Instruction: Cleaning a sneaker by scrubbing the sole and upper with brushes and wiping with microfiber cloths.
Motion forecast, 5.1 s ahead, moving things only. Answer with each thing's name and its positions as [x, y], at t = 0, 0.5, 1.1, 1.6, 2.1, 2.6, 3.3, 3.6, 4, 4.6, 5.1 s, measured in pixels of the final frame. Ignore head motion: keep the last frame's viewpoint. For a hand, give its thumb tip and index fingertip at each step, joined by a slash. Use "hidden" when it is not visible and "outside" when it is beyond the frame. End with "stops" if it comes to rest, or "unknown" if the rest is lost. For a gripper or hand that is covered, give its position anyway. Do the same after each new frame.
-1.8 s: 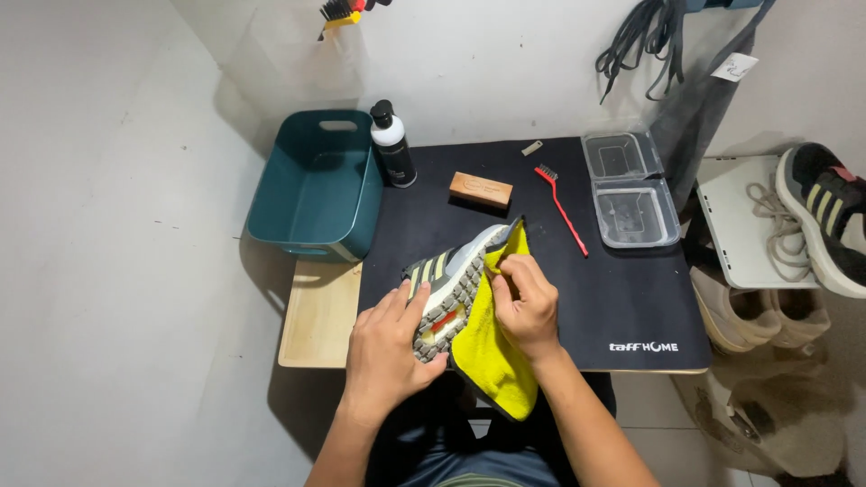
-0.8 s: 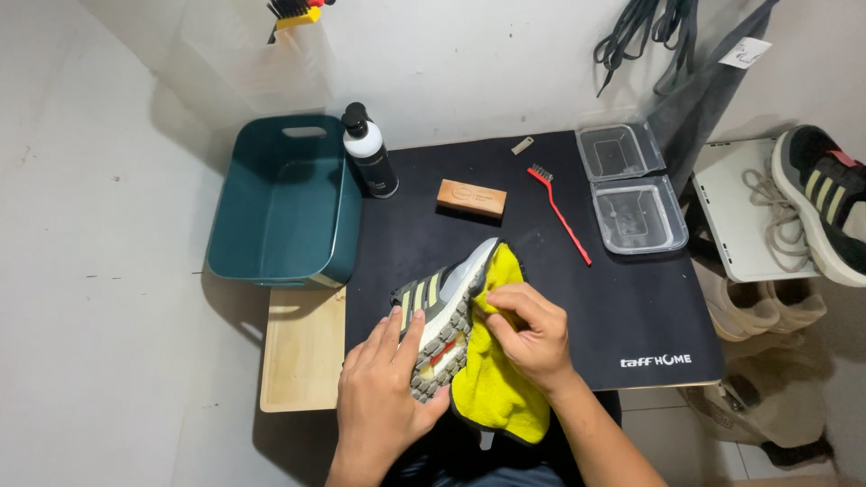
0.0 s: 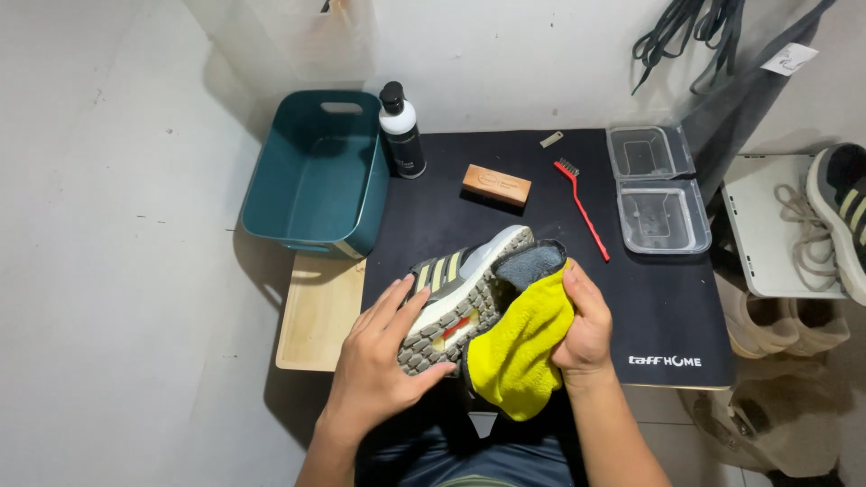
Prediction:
black and grey striped sneaker: [455, 304] [459, 299] [459, 299] [459, 299] [459, 299] [434, 260] [434, 259] [432, 260] [429, 262] [435, 259] [439, 258]
yellow and grey microfiber cloth: [521, 335] [513, 355] [486, 465] [490, 390] [506, 378] [487, 289] [483, 291] [480, 289] [480, 291] stops
left hand: [452, 366]/[427, 291] [496, 414]/[457, 362] [474, 480]/[459, 477] [412, 446]/[389, 442] [406, 386]/[391, 383] [455, 333]/[437, 284] [451, 329]/[446, 286] [449, 327]/[446, 285] stops
right hand: [567, 272]/[546, 262] [555, 337]/[546, 341] [488, 467]/[478, 405] [591, 384]/[585, 371] [608, 308]/[597, 296] [465, 331]/[507, 280] [485, 312]/[507, 279] [483, 305]/[508, 273] [484, 307]/[510, 286] [519, 305]/[524, 287] [521, 302]/[530, 262]

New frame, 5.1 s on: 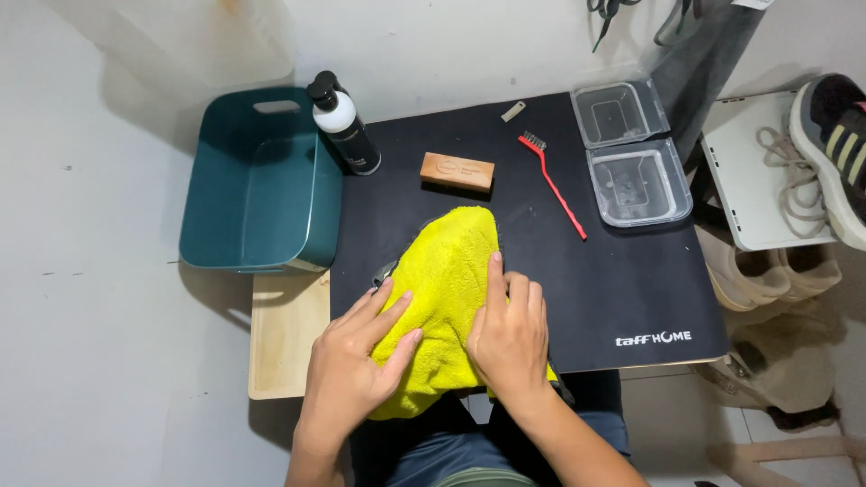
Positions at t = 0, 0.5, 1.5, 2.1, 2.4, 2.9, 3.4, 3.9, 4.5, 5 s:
black and grey striped sneaker: [387, 275] [386, 277] [463, 260] [425, 297] [413, 316] [413, 316] [410, 312] [395, 333] [408, 323] [389, 352]
yellow and grey microfiber cloth: [444, 300] [438, 305] [423, 329] [424, 360] [424, 387] [522, 419] [461, 342] [407, 433] [426, 411] [506, 414]
left hand: [416, 336]/[410, 296] [415, 338]/[409, 299] [403, 337]/[403, 315] [400, 368]/[407, 363] [413, 421]/[421, 402] [494, 485]/[501, 481] [411, 391]/[346, 345] [376, 420]/[344, 344] [339, 410]/[346, 348] [401, 436]/[355, 421]
right hand: [493, 300]/[496, 256] [474, 332]/[486, 282] [447, 360]/[458, 311] [457, 389]/[461, 386] [454, 412]/[461, 419] [540, 440]/[530, 357] [454, 378]/[435, 348] [412, 458]/[391, 430] [429, 426]/[407, 417] [560, 393]/[561, 350]

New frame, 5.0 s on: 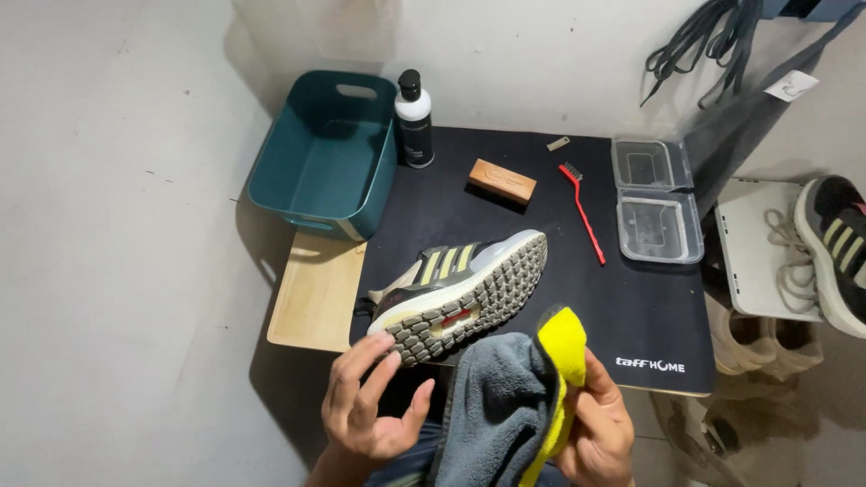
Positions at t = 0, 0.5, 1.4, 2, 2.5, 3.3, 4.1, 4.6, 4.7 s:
yellow and grey microfiber cloth: [511, 403] [496, 402] [460, 368] [604, 391] [671, 388] [589, 263] [609, 197] [630, 431] [685, 410]
left hand: [434, 383]/[402, 354] [455, 406]/[452, 379] [401, 325]/[416, 291] [400, 345]/[396, 341] [537, 413]/[543, 406] [452, 246]/[420, 159] [449, 159]/[447, 159] [284, 339]/[333, 300] [411, 263]/[451, 231]
right hand: [566, 393]/[573, 353] [523, 429]/[533, 351] [600, 407]/[578, 403] [734, 432]/[723, 416] [803, 417]/[786, 365] [776, 249]/[797, 254] [829, 192]/[839, 189] outside outside

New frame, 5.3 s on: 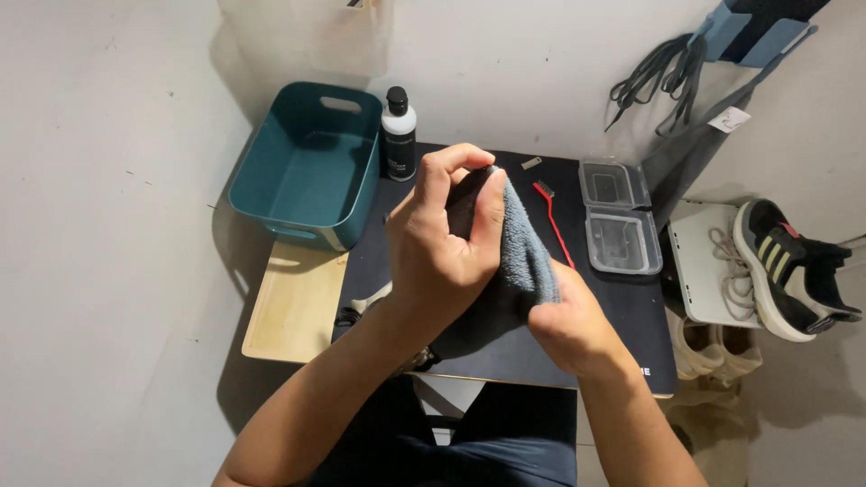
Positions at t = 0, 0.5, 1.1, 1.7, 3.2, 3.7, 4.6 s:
black and grey striped sneaker: [372, 314] [372, 314] [417, 287] [433, 300] [464, 306] stops
yellow and grey microfiber cloth: [511, 264] [504, 170] [493, 164] stops
wooden block shoe brush: [480, 199] [480, 199] [480, 199] [480, 199] [576, 201] [626, 169] [620, 170]
left hand: [499, 179]/[487, 161] [383, 250]/[365, 218] [382, 317]/[366, 276] [422, 360]/[393, 295] [418, 366]/[433, 352] [422, 365]/[433, 350] [427, 359]/[429, 351]
right hand: [538, 309]/[502, 276] [529, 167]/[517, 154] [487, 178]/[510, 188] [507, 258]/[506, 235] [593, 207]/[589, 205] [628, 180]/[643, 169] [620, 183]/[635, 170]

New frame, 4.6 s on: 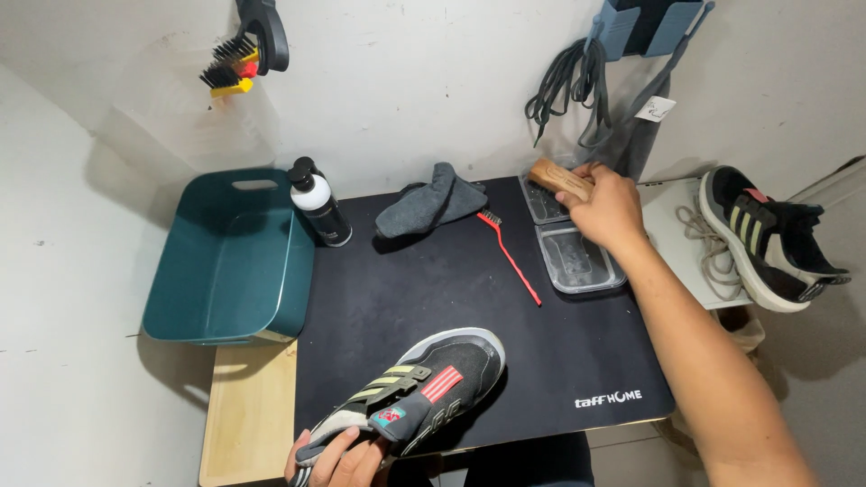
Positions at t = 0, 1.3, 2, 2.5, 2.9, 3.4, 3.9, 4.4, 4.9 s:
black and grey striped sneaker: [410, 392] [406, 402] [408, 411] [406, 444] [406, 444] [406, 444] [406, 444] [414, 420] [414, 421]
wooden block shoe brush: [559, 181] [584, 182] [572, 248] [597, 238] [599, 243] [591, 251] [589, 264] [577, 256] [578, 260]
left hand: [380, 458]/[385, 443] [371, 475]/[384, 451] [375, 473]/[385, 453] outside/[359, 477] outside/[331, 413] [335, 426]/[364, 358] [297, 417]/[315, 358] [335, 428]/[333, 381] [360, 411]/[376, 395]
right hand: [562, 195]/[575, 177] [587, 214]/[606, 188] [577, 267]/[598, 251] [597, 261]/[619, 246] [596, 271]/[619, 245] [602, 278]/[617, 246] [602, 290]/[611, 257] [593, 281]/[600, 248] [590, 282]/[604, 251]

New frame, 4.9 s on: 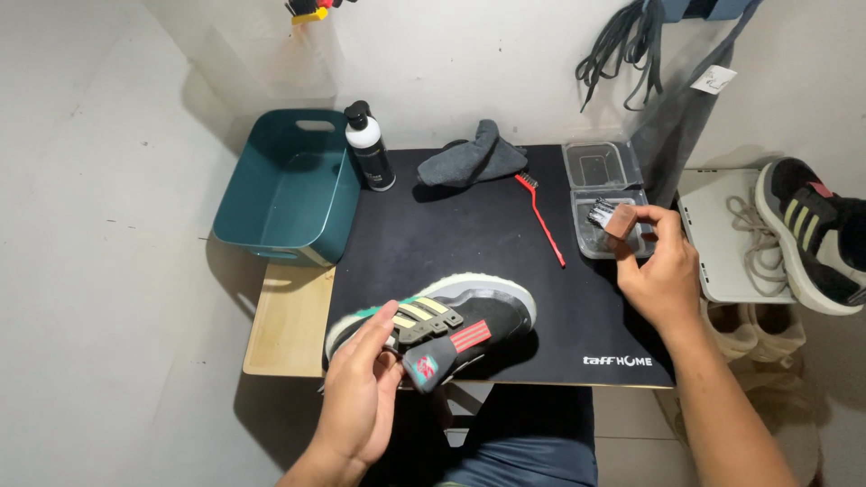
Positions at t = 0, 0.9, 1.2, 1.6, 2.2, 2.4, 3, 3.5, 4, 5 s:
black and grey striped sneaker: [436, 330] [413, 331] [413, 330] [422, 329] [423, 324] [411, 323] [427, 335] [434, 320] stops
wooden block shoe brush: [614, 219] [620, 212] [626, 213] [651, 221] [545, 287] [428, 350] [495, 301] [431, 371] [473, 317] [545, 310]
left hand: [391, 312]/[405, 304] [374, 346]/[371, 378] [396, 344]/[406, 329] [409, 336]/[430, 325] [401, 333]/[447, 319] [395, 341]/[459, 311] [397, 358]/[452, 316] [412, 358]/[454, 338] [384, 371]/[442, 336] [435, 342]/[456, 374]
right hand: [623, 242]/[642, 215] [615, 240]/[639, 213] [619, 239]/[642, 213] [650, 237]/[667, 189] [566, 289]/[543, 259] [451, 345]/[466, 303] [473, 316]/[485, 292] [436, 374]/[440, 338] [462, 322]/[466, 302] [579, 309]/[544, 298]

